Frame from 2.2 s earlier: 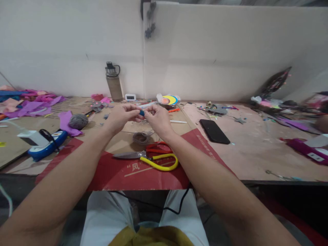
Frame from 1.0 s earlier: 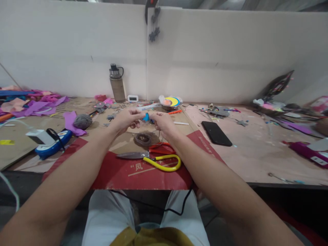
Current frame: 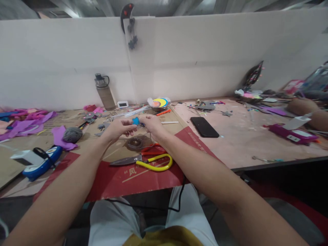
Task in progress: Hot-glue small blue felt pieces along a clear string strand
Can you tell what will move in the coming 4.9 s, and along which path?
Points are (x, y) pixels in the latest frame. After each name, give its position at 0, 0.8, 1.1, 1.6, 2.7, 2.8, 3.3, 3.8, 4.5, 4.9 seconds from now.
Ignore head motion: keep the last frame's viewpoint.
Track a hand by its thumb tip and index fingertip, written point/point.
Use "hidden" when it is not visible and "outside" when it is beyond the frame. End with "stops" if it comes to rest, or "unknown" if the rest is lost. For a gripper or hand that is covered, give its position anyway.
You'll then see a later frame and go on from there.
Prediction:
left hand: (138, 127)/(135, 129) (130, 115)/(133, 122) (131, 115)/(133, 123) (133, 117)/(133, 124) (136, 123)/(133, 126) (135, 123)/(133, 126) (135, 124)/(135, 126) (135, 124)/(134, 126) (135, 122)/(133, 123) (134, 120)/(133, 122)
right hand: (140, 119)/(142, 122) (140, 118)/(142, 123) (139, 120)/(140, 123) (139, 121)/(139, 124) stops

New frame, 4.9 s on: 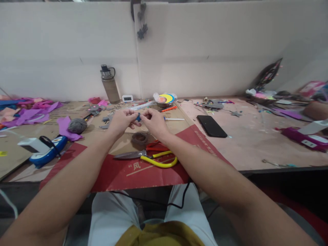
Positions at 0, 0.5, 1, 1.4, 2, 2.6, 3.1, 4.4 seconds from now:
small blue felt piece: (138, 118) (139, 118) (134, 114) (125, 104) (123, 102) (124, 103) (125, 104) (126, 105)
blue hot glue gun: hidden hidden (161, 119) (161, 119) (156, 119) (150, 97) (143, 102) (142, 104)
left hand: (140, 114)/(139, 116) (141, 114)/(140, 117) (133, 110)/(133, 112) (123, 101)/(121, 103) (121, 102)/(120, 101) (122, 103)/(123, 104) stops
right hand: (141, 116)/(143, 118) (142, 114)/(144, 117) (140, 117)/(140, 120) (135, 127)/(134, 130) (157, 125)/(158, 125) (147, 107)/(147, 100) (144, 112)/(144, 101) (144, 114)/(143, 103)

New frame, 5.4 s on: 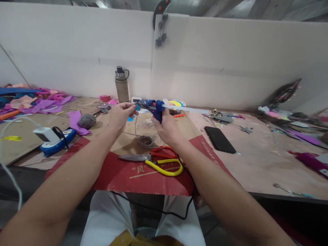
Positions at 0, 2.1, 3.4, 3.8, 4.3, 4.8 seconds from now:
small blue felt piece: (137, 107) (138, 106) (149, 114) (149, 114) stops
left hand: (137, 105)/(137, 106) (135, 105)/(135, 106) (150, 112)/(148, 112) (149, 111)/(147, 112) stops

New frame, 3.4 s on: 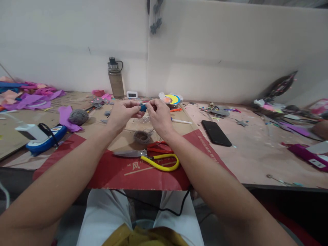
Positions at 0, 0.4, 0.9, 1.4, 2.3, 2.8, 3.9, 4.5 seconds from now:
small blue felt piece: (143, 108) (143, 108) (142, 109) (141, 110) (145, 114) (143, 115) (144, 114) (146, 115)
left hand: (144, 106)/(143, 106) (143, 105)/(141, 107) (142, 106)/(141, 109) (142, 107)/(139, 108) (145, 112)/(145, 115) (143, 112)/(142, 114) (147, 113)/(146, 113) (148, 114)/(148, 114)

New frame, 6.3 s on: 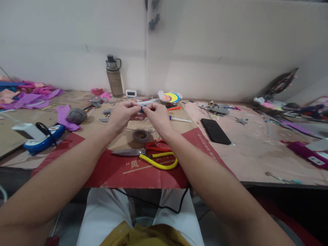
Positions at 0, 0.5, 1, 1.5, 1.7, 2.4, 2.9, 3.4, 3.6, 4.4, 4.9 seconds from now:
small blue felt piece: (142, 109) (140, 109) (141, 110) (142, 111) (143, 111) (142, 112) (140, 112) (136, 106) (137, 106) (135, 104) (132, 100)
blue hot glue gun: (170, 118) (170, 118) (170, 118) (170, 118) (170, 118) (170, 118) (170, 118) (170, 118) (170, 118) (164, 102) (159, 92)
left hand: (143, 108)/(141, 109) (141, 105)/(138, 108) (141, 105)/(138, 110) (143, 107)/(139, 111) (142, 106)/(141, 109) (141, 107)/(140, 111) (141, 109)/(141, 111) (136, 104)/(135, 107) (136, 104)/(135, 106) (133, 102)/(132, 102) (130, 101)/(128, 102)
right hand: (143, 106)/(146, 113) (142, 107)/(145, 110) (142, 106)/(144, 110) (143, 106)/(145, 110) (145, 106)/(147, 111) (144, 107)/(145, 113) (142, 109)/(143, 110) (143, 110)/(143, 113) (142, 113)/(139, 116) unknown

